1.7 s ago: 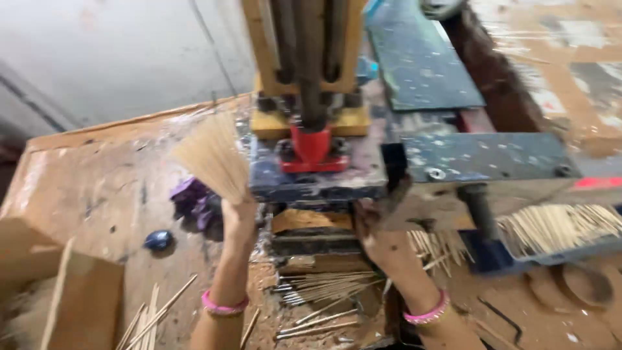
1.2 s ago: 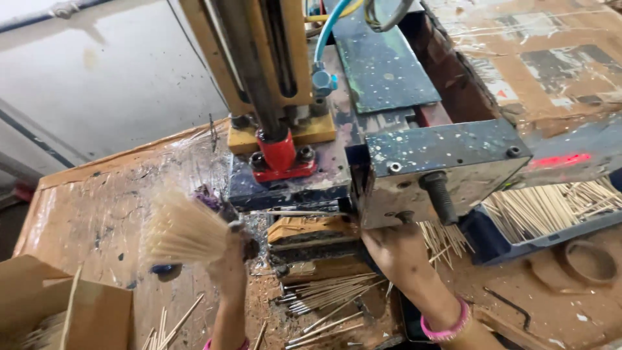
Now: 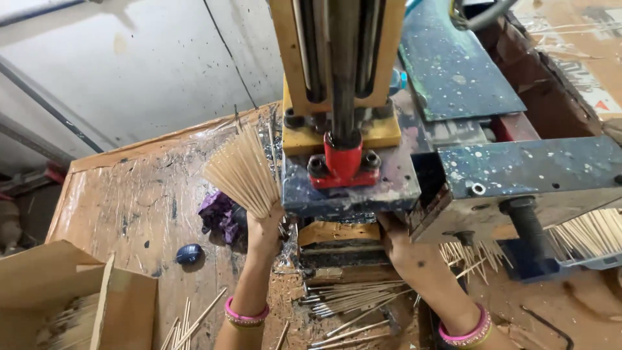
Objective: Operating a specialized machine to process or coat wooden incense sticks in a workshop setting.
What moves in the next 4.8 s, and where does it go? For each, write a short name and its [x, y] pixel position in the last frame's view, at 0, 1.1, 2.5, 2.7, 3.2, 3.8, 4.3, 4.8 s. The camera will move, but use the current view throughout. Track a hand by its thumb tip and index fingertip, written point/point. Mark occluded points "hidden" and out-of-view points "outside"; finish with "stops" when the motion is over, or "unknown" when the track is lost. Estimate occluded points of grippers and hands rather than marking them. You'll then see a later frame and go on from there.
fanned bundle of wooden sticks: [245, 175] [301, 299] [220, 222] [189, 267] [268, 258] [243, 183] [225, 210] [312, 290]
thin wooden stick: hidden [360, 289] [347, 242] [457, 269] hidden hidden hidden hidden
thin wooden stick: hidden hidden hidden hidden [357, 270] [342, 246] [330, 226] hidden
left hand: [278, 200]/[277, 194] [302, 300]/[301, 279] [262, 229]/[259, 219] [242, 266]/[248, 267] [302, 287]/[305, 274] [284, 206]/[283, 197] [265, 221]/[264, 216] [311, 304]/[320, 289]
right hand: [390, 228]/[387, 222] [407, 276]/[397, 256] [416, 255]/[407, 239] [480, 268]/[481, 254] [394, 268]/[388, 255] [393, 239]/[383, 222] [402, 235]/[392, 218] [407, 286]/[400, 264]

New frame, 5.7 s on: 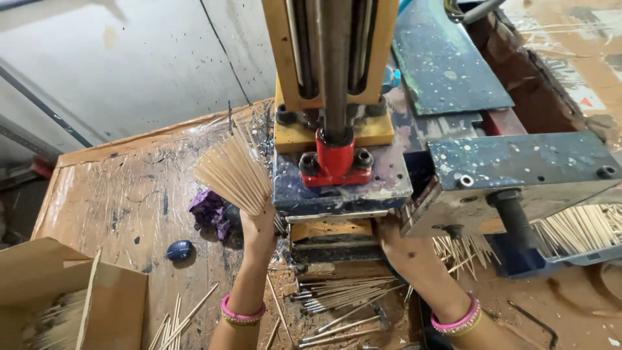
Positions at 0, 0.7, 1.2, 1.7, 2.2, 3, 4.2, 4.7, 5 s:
fanned bundle of wooden sticks: [238, 175] [193, 247] [245, 229] [241, 170] [217, 187] [222, 194] [199, 250] [244, 231] [241, 175]
thin wooden stick: hidden hidden [333, 248] [327, 228] [320, 207] hidden hidden hidden hidden
thin wooden stick: hidden hidden hidden hidden hidden hidden hidden [336, 253] [323, 196]
left hand: [272, 198]/[268, 189] [244, 253]/[239, 252] [276, 259]/[280, 238] [274, 197]/[268, 187] [258, 196]/[256, 198] [265, 218]/[259, 209] [243, 265]/[248, 264] [277, 259]/[274, 244] [274, 198]/[272, 190]
right hand: [393, 217]/[385, 199] [446, 243]/[449, 235] [376, 249]/[369, 236] [390, 223]/[380, 206] [394, 230]/[387, 214] [372, 237]/[357, 217] [453, 240]/[456, 230] [375, 251]/[369, 242] [380, 209]/[357, 192]

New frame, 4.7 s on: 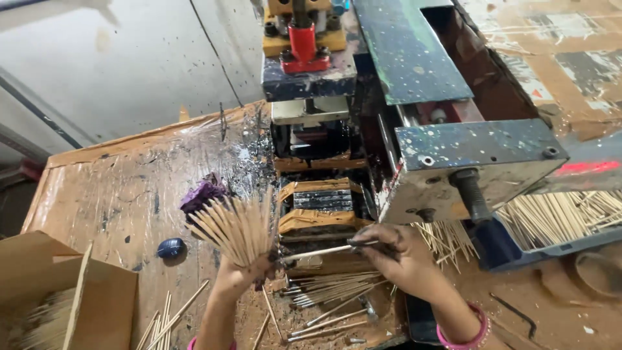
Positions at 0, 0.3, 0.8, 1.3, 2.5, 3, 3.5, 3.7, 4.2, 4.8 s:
fanned bundle of wooden sticks: [236, 230] [234, 176] [238, 174] [184, 251] [236, 176] [210, 266] [236, 269] [248, 271] [236, 178] [215, 222]
thin wooden stick: [326, 251] [313, 196] hidden hidden hidden hidden hidden hidden hidden hidden
thin wooden stick: hidden hidden hidden hidden hidden hidden [332, 269] [331, 267] [321, 248] [306, 223]
left hand: [268, 258]/[265, 243] [266, 198]/[264, 191] [266, 201]/[267, 200] [230, 265]/[225, 258] [268, 197]/[268, 195] [237, 269]/[238, 270] unknown
right hand: [362, 248]/[357, 239] [368, 208]/[346, 192] [379, 224]/[369, 209] [442, 245]/[442, 232] [368, 224]/[359, 206] [380, 225]/[379, 214] [367, 273]/[360, 253] [364, 264]/[357, 252] [371, 223]/[361, 203] [368, 232]/[360, 217]

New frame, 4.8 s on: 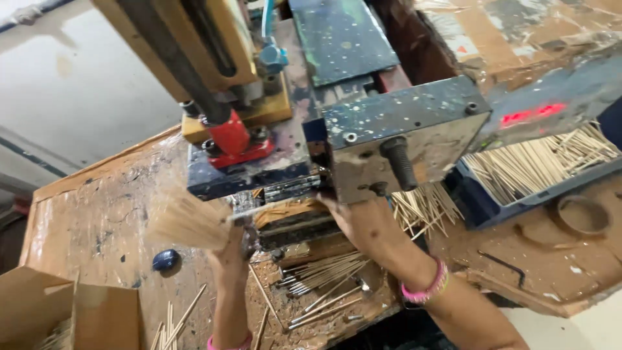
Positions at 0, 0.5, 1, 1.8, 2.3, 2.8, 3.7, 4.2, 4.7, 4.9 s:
fanned bundle of wooden sticks: [190, 222] [294, 274] [190, 177] [196, 199] [279, 269] [193, 178] [189, 215] [286, 256] [208, 164] [213, 169]
thin wooden stick: hidden [327, 262] [276, 182] [292, 176] hidden hidden hidden hidden hidden hidden
thin wooden stick: hidden hidden hidden hidden [325, 257] [281, 185] hidden hidden hidden hidden
thin wooden stick: hidden hidden hidden hidden hidden hidden hidden [328, 246] [280, 173] [282, 175]
left hand: [236, 225]/[232, 218] [289, 285]/[296, 270] [232, 195]/[229, 191] [238, 210]/[231, 200] [282, 283]/[285, 276] [240, 196]/[240, 190] [231, 222]/[224, 216] [282, 273]/[282, 263] [244, 184]/[242, 180] [253, 186]/[251, 183]
right hand: [334, 204]/[325, 192] [363, 245]/[357, 229] [330, 189]/[303, 174] [334, 196]/[330, 176] [363, 250]/[354, 224] [336, 190]/[308, 174] [338, 198]/[328, 182] [354, 235]/[350, 218] [334, 187]/[307, 169] [348, 197]/[327, 173]

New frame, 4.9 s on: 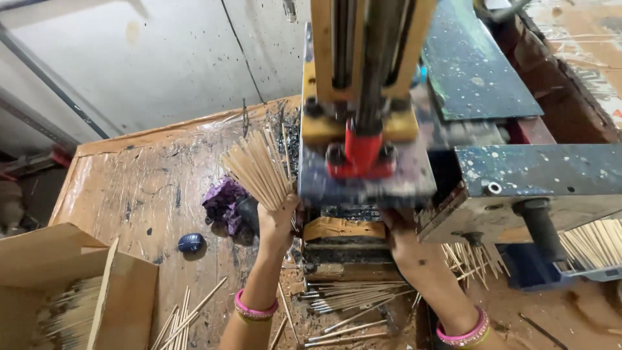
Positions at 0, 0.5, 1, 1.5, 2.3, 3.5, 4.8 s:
fanned bundle of wooden sticks: [260, 171] [246, 173] [224, 264] [236, 196] [244, 174] [248, 169] [330, 281]
left hand: [296, 197]/[294, 194] [282, 198]/[279, 200] [268, 281]/[272, 278] [273, 224]/[270, 218] [275, 199]/[275, 199] [286, 195]/[285, 194] [312, 295]/[320, 280]
right hand: [397, 231]/[380, 202] [391, 216]/[380, 191] [445, 258]/[451, 241] [380, 238]/[366, 220] [390, 222]/[383, 195] [392, 217]/[371, 195] [393, 288]/[386, 265]

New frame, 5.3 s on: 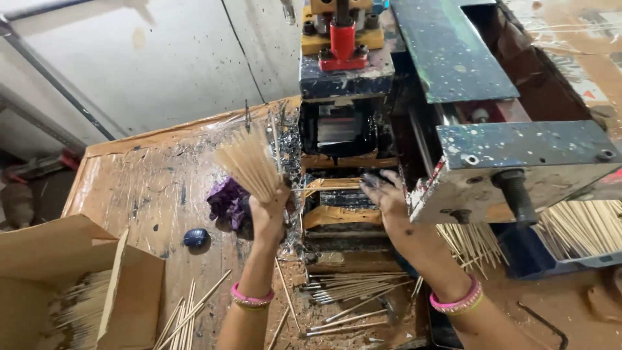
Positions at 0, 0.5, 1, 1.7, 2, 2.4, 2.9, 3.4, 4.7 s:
fanned bundle of wooden sticks: [251, 165] [256, 172] [220, 232] [251, 188] [262, 165] [256, 170] [229, 239] [262, 234] [229, 235]
thin wooden stick: hidden hidden hidden [332, 214] [336, 189] hidden hidden hidden hidden
left hand: [283, 191]/[285, 188] [285, 194]/[285, 195] [259, 244]/[264, 247] [282, 216]/[282, 212] [294, 191]/[293, 188] [288, 193]/[288, 193] [267, 257]/[270, 254] [291, 258]/[294, 250] [262, 253]/[261, 248]
right hand: [385, 208]/[363, 189] [407, 224]/[393, 206] [458, 245]/[460, 235] [381, 228]/[370, 211] [392, 216]/[378, 195] [395, 222]/[384, 204] [461, 248]/[466, 233] [389, 256]/[381, 245] [452, 256]/[453, 239]

